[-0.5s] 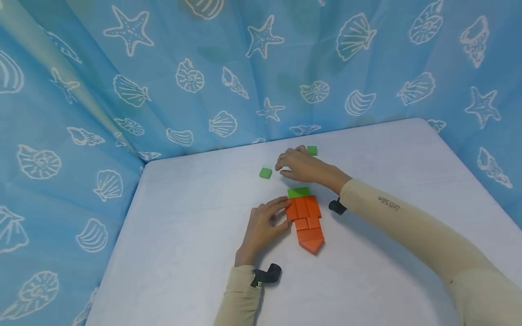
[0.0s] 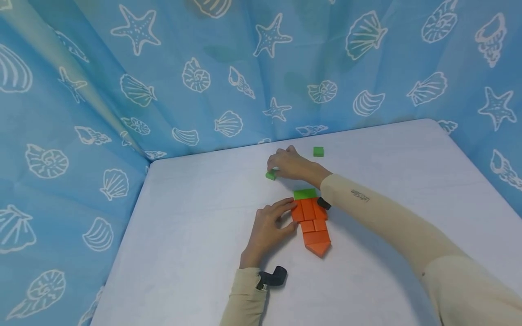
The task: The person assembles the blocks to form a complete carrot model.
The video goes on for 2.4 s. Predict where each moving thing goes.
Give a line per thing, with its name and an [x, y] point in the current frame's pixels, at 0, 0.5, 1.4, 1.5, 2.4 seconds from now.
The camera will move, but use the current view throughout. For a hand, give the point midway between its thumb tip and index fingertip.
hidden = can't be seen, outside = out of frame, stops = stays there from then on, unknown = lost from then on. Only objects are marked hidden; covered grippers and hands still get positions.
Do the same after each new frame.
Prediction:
small green square block: [272, 175] [282, 185] [288, 189] stops
small green square block: [318, 151] [318, 151] [318, 151] [318, 151] [317, 175]
right hand: [275, 174] [287, 185] [308, 161] [315, 155] [322, 179]

